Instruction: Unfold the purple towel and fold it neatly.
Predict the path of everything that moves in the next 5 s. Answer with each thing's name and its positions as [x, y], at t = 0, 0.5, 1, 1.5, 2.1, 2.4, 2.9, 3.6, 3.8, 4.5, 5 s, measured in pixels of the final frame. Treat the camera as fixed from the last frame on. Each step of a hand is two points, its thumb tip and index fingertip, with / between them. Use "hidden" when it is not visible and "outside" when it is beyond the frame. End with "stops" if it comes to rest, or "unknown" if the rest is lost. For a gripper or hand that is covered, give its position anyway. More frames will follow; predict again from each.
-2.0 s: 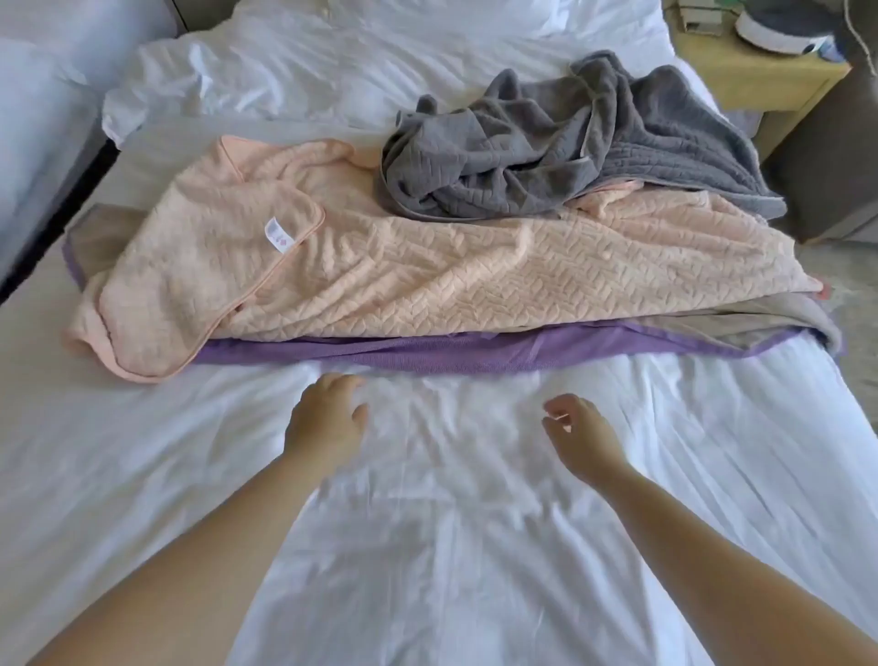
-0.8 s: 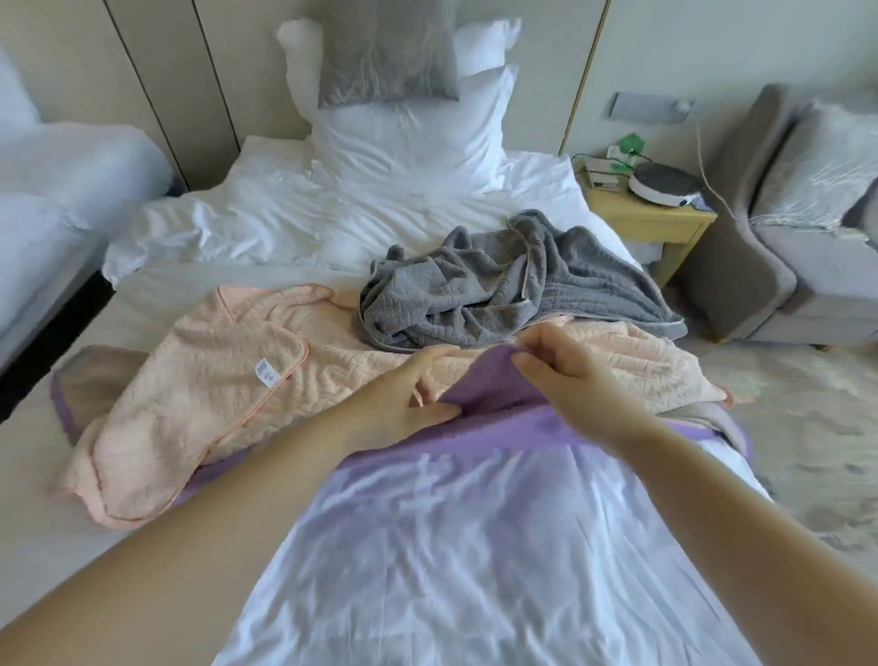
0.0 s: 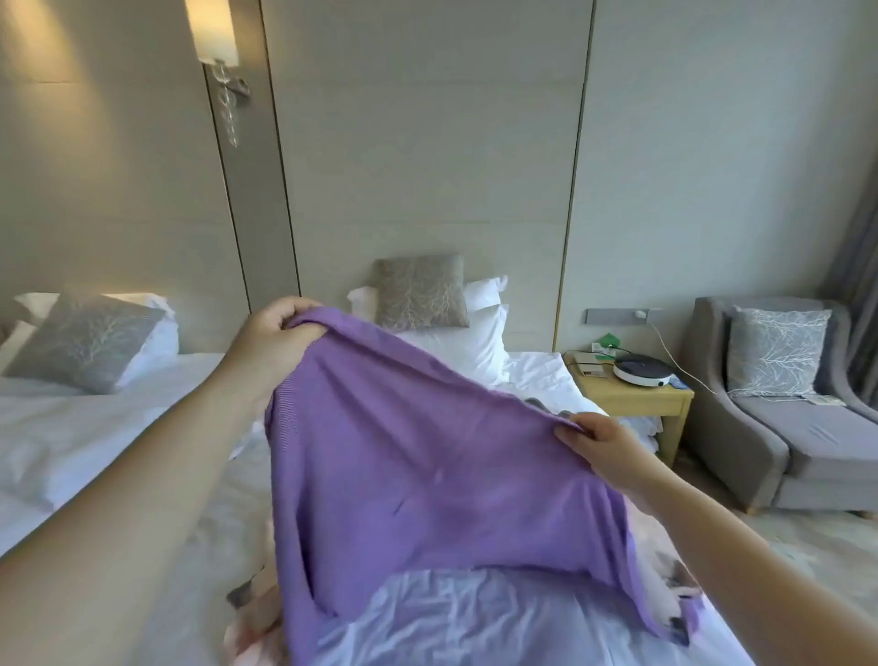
purple towel with yellow band: [432, 474] [456, 497] [410, 490] [439, 522] [420, 497] [422, 562] [401, 554] [433, 542] [431, 551] [402, 506] [429, 527]
left hand: [327, 319]/[337, 310] [453, 362]/[463, 362] [301, 312]/[288, 314] [445, 371]/[450, 378] [296, 325]/[305, 331] [359, 420]/[398, 367] [340, 415]/[349, 419] [410, 395]/[426, 386] [466, 452]/[462, 427] [389, 371]/[390, 363] [419, 401]/[430, 393]
right hand: [555, 427]/[579, 448] [484, 421]/[490, 408] [518, 415]/[533, 441] [474, 468]/[473, 462] [530, 422]/[544, 433] [458, 421]/[473, 427] [406, 438]/[419, 447] [438, 392]/[456, 374] [456, 350]/[472, 368] [503, 414]/[489, 422] [493, 471]/[511, 466]

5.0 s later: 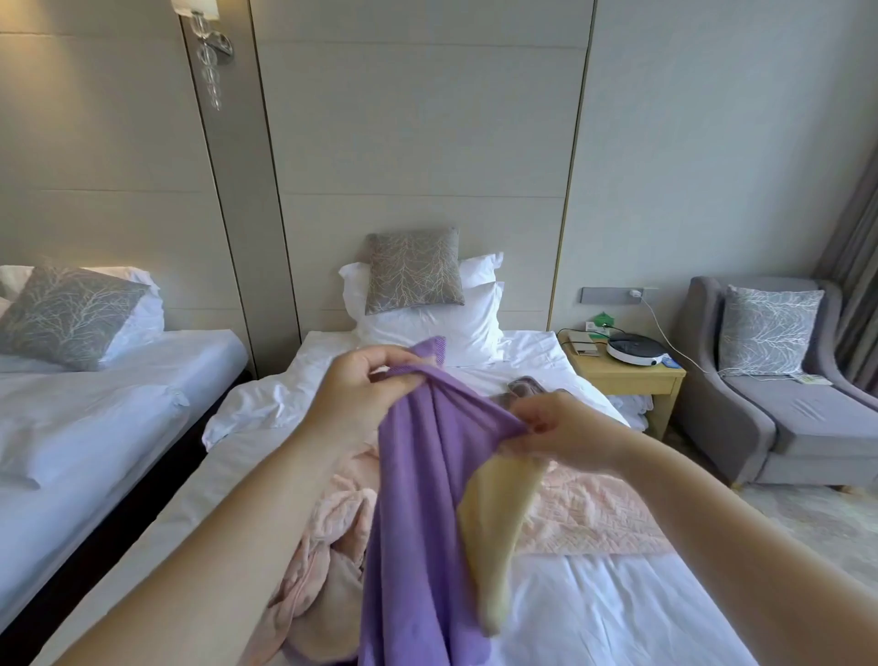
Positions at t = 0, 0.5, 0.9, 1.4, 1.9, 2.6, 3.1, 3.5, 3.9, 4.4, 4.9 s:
purple towel with yellow band: [432, 508] [439, 543] [430, 533] [428, 542] [418, 545] [312, 540] [336, 517] [372, 511] [358, 513] [271, 513] [278, 499]
left hand: [422, 377]/[434, 368] [488, 430]/[485, 405] [454, 411]/[454, 396] [447, 401]/[437, 404] [436, 385]/[435, 381] [243, 322]/[259, 326] [235, 285]/[228, 292] [302, 305]/[298, 312] [352, 346]/[370, 341] [227, 294]/[249, 280] [230, 300]/[245, 287]
right hand: [498, 450]/[517, 446] [466, 402]/[464, 399] [491, 400]/[492, 398] [455, 389]/[457, 382] [435, 399]/[443, 392] [304, 485]/[291, 496] [382, 490]/[410, 472] [432, 384]/[421, 396] [418, 434]/[418, 408] [290, 446]/[283, 386] [332, 439]/[337, 441]

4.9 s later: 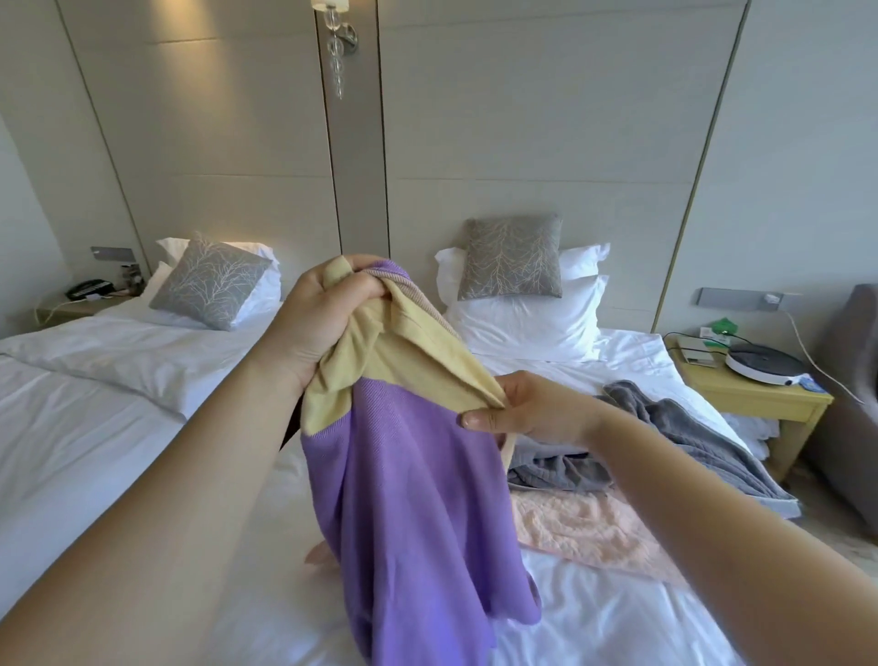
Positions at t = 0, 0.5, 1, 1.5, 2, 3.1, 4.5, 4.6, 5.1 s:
purple towel with yellow band: [412, 474] [477, 446] [511, 540] [481, 480] [515, 544] [527, 578] [516, 571] [514, 569] [533, 575]
left hand: [384, 278]/[401, 266] [369, 237]/[376, 237] [560, 418]/[533, 408] [462, 303]/[464, 292] [543, 394]/[550, 399] [548, 486]/[539, 424] [520, 380]/[524, 406] [520, 406]/[497, 426] [565, 412]/[548, 408]
right hand: [459, 423]/[460, 425] [580, 345]/[597, 352] [548, 402]/[559, 405] [574, 446]/[579, 442] [534, 462]/[542, 447] [569, 461]/[568, 446] [586, 450]/[582, 446] [613, 411]/[605, 413] [574, 434]/[577, 407]

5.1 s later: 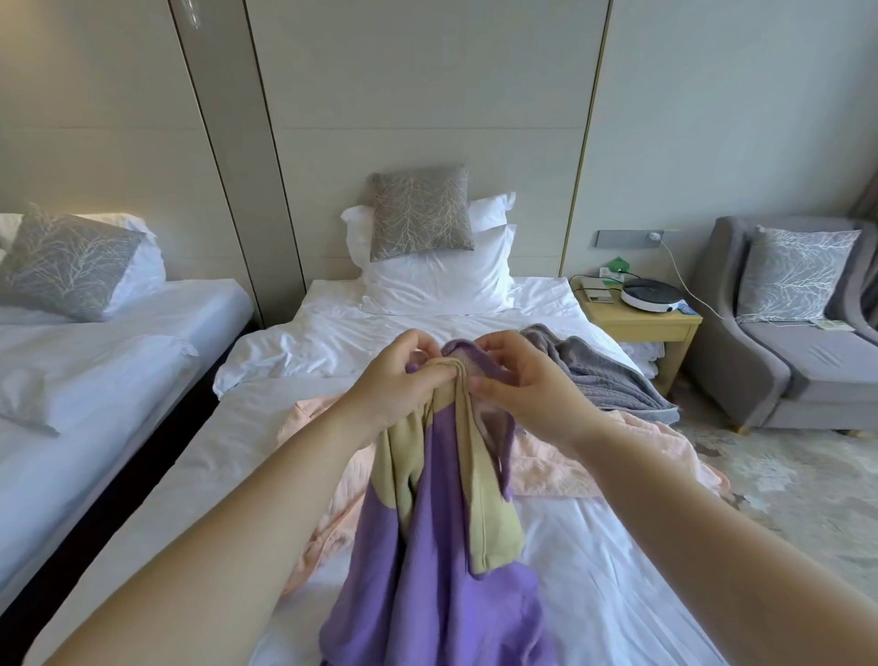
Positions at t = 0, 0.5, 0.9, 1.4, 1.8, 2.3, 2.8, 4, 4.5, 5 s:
purple towel with yellow band: [436, 529] [435, 511] [436, 512] [451, 516] [461, 516] [459, 507] [452, 508] [455, 531] [446, 513] [416, 467]
left hand: [458, 362]/[441, 361] [437, 317]/[438, 311] [435, 398]/[436, 330] [475, 375]/[488, 377] [500, 369]/[504, 393] [491, 356]/[514, 353] [488, 368]/[499, 367] [482, 361]/[485, 367] [448, 347]/[433, 332] [315, 224]/[294, 208]
right hand: [468, 383]/[468, 356] [469, 445]/[481, 429] [493, 362]/[507, 377] [519, 416]/[516, 408] [509, 370]/[496, 365] [489, 366]/[495, 344] [493, 369]/[495, 359] [491, 379]/[486, 374] [464, 388]/[457, 385] [527, 465]/[527, 474]

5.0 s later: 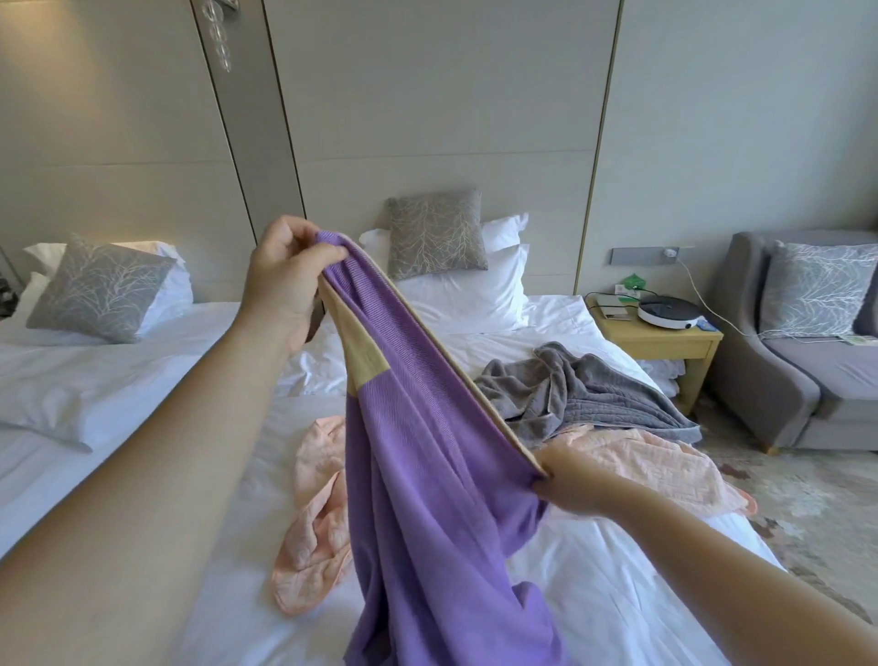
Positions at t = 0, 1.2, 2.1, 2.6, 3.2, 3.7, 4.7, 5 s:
purple towel with yellow band: [432, 481] [434, 498] [465, 507] [477, 454] [508, 386] [505, 390] [483, 296] [478, 259]
left hand: [339, 252]/[321, 238] [396, 360]/[392, 365] [360, 361]/[340, 370] [352, 314]/[335, 318] [318, 223]/[303, 227] [307, 224]/[308, 207] [344, 129]/[336, 113] [299, 119]/[290, 91]
right hand: [542, 481]/[542, 490] [546, 420]/[536, 429] [671, 398]/[652, 410] [690, 321]/[715, 330] [736, 215]/[754, 183] [768, 204]/[738, 183] [646, 110]/[658, 98] [691, 134]/[706, 118]

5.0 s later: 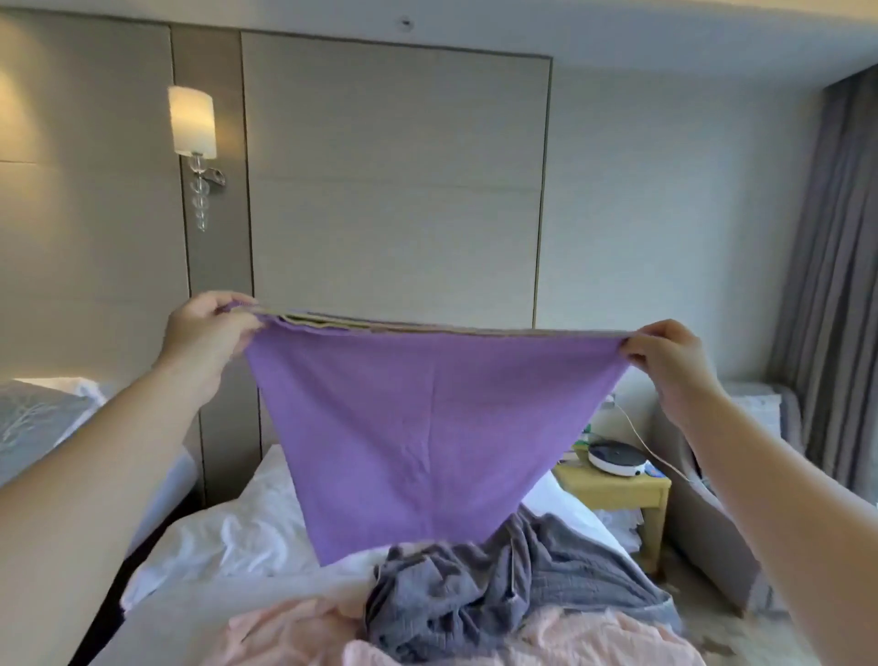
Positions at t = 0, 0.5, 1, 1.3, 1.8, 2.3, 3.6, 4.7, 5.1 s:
purple towel with yellow band: [432, 433] outside outside outside outside outside outside outside outside
left hand: [260, 322]/[255, 302] outside unknown
right hand: [620, 351]/[630, 342] outside unknown

